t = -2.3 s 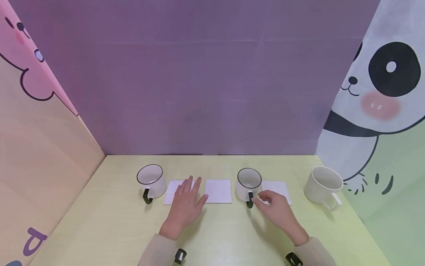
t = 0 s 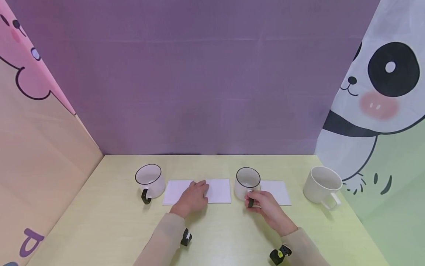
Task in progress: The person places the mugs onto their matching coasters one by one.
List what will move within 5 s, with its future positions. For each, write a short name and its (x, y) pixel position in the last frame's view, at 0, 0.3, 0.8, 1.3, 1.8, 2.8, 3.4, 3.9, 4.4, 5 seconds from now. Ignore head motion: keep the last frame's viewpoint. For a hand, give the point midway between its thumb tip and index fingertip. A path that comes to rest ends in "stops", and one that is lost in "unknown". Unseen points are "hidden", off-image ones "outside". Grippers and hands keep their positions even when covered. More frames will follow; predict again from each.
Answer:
white mug with black rim and handle: (248, 184) (247, 184) (247, 182) (246, 178) (245, 174) (234, 174) (228, 175) (223, 176) (218, 177) (217, 181)
right hand: (239, 194) (239, 194) (239, 189) (238, 186) (236, 184) (225, 183) (220, 183) (214, 183) (210, 185) (208, 191)

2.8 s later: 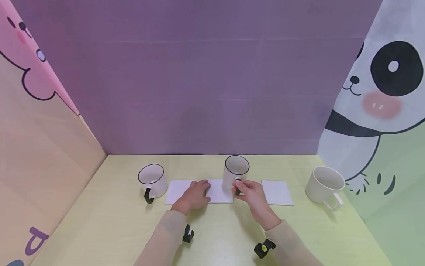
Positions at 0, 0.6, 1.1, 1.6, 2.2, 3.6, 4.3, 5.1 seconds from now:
white mug with black rim and handle: (236, 174) (230, 174) (225, 176) (220, 176) (219, 181) stops
right hand: (228, 183) (222, 183) (217, 183) (212, 185) (210, 191) (251, 183) (290, 178) (331, 183)

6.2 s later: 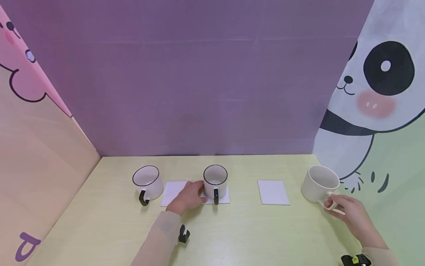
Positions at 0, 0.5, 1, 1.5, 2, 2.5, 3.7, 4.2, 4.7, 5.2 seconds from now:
left hand: (202, 190) (202, 190) (194, 182) (198, 170) (224, 173) (248, 177) (256, 189) (256, 192) stops
right hand: (319, 197) (315, 197) (315, 197) (314, 197) (314, 197) (314, 197) (315, 197) (315, 196) (312, 196) (309, 189)

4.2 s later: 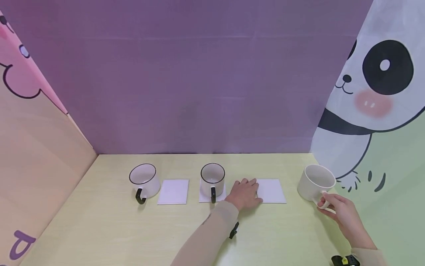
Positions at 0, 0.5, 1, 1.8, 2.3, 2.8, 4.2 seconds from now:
large all-white mug: (317, 184) (316, 184) (311, 182) (295, 174) (282, 175) (275, 175) (273, 180)
right hand: (312, 195) (309, 195) (306, 189) (289, 187) (276, 185) (268, 185) (268, 189)

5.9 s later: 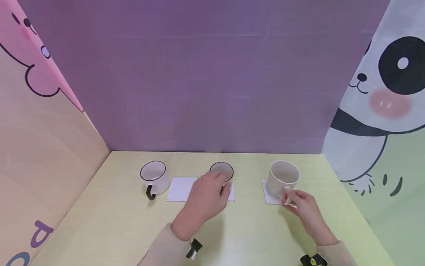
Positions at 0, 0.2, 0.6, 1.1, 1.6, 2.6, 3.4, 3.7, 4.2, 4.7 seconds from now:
left hand: (222, 181) (207, 176) (181, 171) (150, 173) (143, 182) (150, 187) stops
right hand: (277, 190) (277, 191) (277, 190) (277, 191) (276, 190) (277, 190) (248, 179) (231, 176) (204, 173) (187, 176)

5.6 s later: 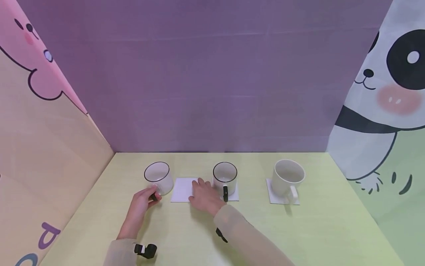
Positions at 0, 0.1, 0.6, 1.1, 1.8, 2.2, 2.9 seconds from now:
white mug with black rim and handle: (159, 179) (159, 179) (159, 179) (158, 178) (167, 176) (175, 179) (181, 181)
left hand: (154, 189) (154, 188) (154, 189) (153, 187) (162, 188) (170, 190) (175, 193)

